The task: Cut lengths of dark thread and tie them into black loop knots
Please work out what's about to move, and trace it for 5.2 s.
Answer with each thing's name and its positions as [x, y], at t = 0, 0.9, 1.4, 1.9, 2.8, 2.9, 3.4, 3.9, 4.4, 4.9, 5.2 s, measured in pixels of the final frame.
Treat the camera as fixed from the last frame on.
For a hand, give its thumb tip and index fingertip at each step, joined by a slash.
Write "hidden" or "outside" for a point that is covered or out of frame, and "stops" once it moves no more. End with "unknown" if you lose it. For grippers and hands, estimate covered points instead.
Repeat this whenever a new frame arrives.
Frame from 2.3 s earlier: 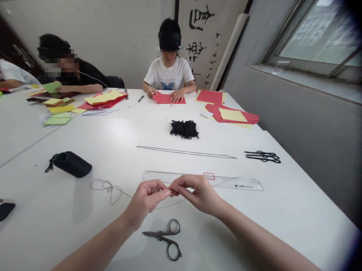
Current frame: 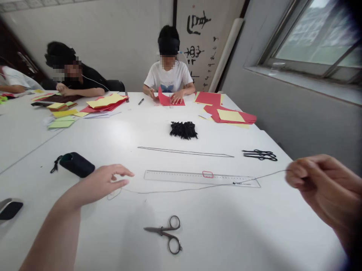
metal scissors: [165, 232] [165, 232] [165, 232] [165, 232] [167, 227] [167, 228] [173, 196] [170, 196] [169, 209] [149, 250] outside
length of dark thread: hidden [217, 172] [226, 178] [223, 182] [202, 187] [202, 187] [187, 184] stops
left hand: [132, 180]/[135, 178] [188, 184]/[187, 187] [184, 191]/[183, 193] [179, 191]/[178, 193] [179, 180]/[178, 184] [179, 177]/[178, 180] [175, 167]/[175, 172] [177, 170]/[176, 174] [176, 170]/[176, 174] [176, 173]/[176, 177] [171, 167]/[171, 170]

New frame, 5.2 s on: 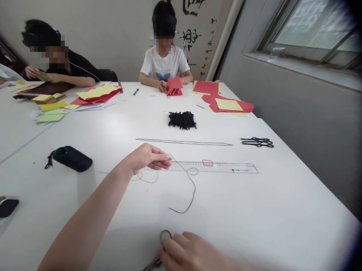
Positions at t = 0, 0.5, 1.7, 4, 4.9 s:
length of dark thread: [189, 174] [190, 175] [251, 202] hidden [203, 191]
left hand: [173, 156]/[172, 160] [174, 171]/[171, 175] [71, 163]/[55, 164] [86, 148]/[63, 153] [206, 194]/[207, 192]
right hand: [171, 252]/[171, 257] [184, 210]/[181, 215] [306, 174]/[303, 174] unknown

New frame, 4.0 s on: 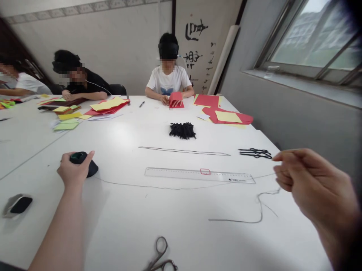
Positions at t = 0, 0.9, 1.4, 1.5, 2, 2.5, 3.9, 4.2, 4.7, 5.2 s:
length of dark thread: hidden [194, 195] [167, 185] [168, 190] [192, 201] [190, 200] [194, 211] [192, 210] [193, 234] [195, 230]
left hand: [96, 153]/[77, 157] [195, 197]/[198, 197] unknown

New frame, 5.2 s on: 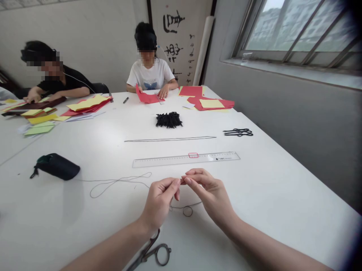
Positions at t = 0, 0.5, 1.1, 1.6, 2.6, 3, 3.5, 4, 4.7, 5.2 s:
length of dark thread: [183, 207] [183, 207] [183, 205] [184, 203] [183, 202] [183, 202] [177, 187] [177, 185] [177, 184] [177, 182]
left hand: [179, 178]/[176, 198] [184, 184]/[179, 203] [183, 182]/[190, 191] [182, 189]/[188, 199] [181, 187]/[186, 196] [181, 187]/[183, 197] [177, 156]/[181, 162] [177, 158]/[177, 168] [179, 159]/[181, 170] [178, 157]/[176, 165]
right hand: [186, 178]/[181, 180] [184, 180]/[182, 186] [189, 175]/[180, 182] [186, 185]/[180, 187] [187, 184]/[177, 181] [182, 186]/[177, 183] [176, 159]/[173, 155] [179, 155]/[175, 159] [178, 156]/[175, 161] [184, 150]/[185, 157]

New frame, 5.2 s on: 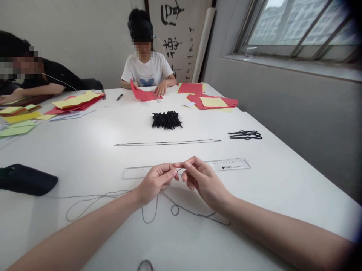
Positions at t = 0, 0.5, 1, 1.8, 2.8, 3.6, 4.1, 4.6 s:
metal scissors: [145, 266] [145, 266] [145, 266] [145, 266] [145, 266] [155, 263] [162, 261] [176, 184]
length of dark thread: [176, 204] [187, 175] [189, 194] [199, 164] [206, 171] [207, 169] stops
left hand: [177, 169]/[175, 179] [119, 180]/[128, 166] [190, 183]/[189, 186] [170, 177]/[166, 181] [168, 186]/[164, 188] [167, 164]/[165, 172] [166, 162]/[166, 166] [166, 161]/[166, 166]
right hand: [185, 161]/[186, 169] [258, 134]/[265, 143] [183, 158]/[188, 166] [268, 135]/[278, 137] [276, 143]/[277, 145] unknown

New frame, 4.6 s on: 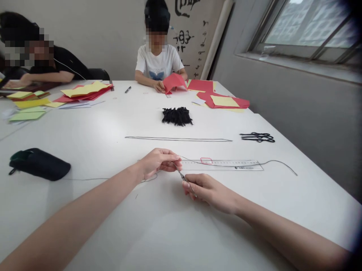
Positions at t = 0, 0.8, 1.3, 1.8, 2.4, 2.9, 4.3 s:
metal scissors: [185, 180] [182, 182] [182, 183] [176, 213] stops
length of dark thread: [223, 165] [223, 166] [222, 166] [224, 165] [236, 166] [239, 170] [239, 166]
left hand: [181, 156]/[181, 161] [183, 159]/[181, 163] [183, 160]/[181, 164] [184, 160]/[182, 164] [187, 167]/[183, 171] [189, 174]/[187, 180] [182, 158]/[181, 162]
right hand: [180, 184]/[191, 197] [176, 186]/[189, 196] [176, 188]/[191, 196] [190, 219]/[183, 217] [191, 168]/[185, 162] [189, 175]/[179, 166] [200, 156]/[198, 165]

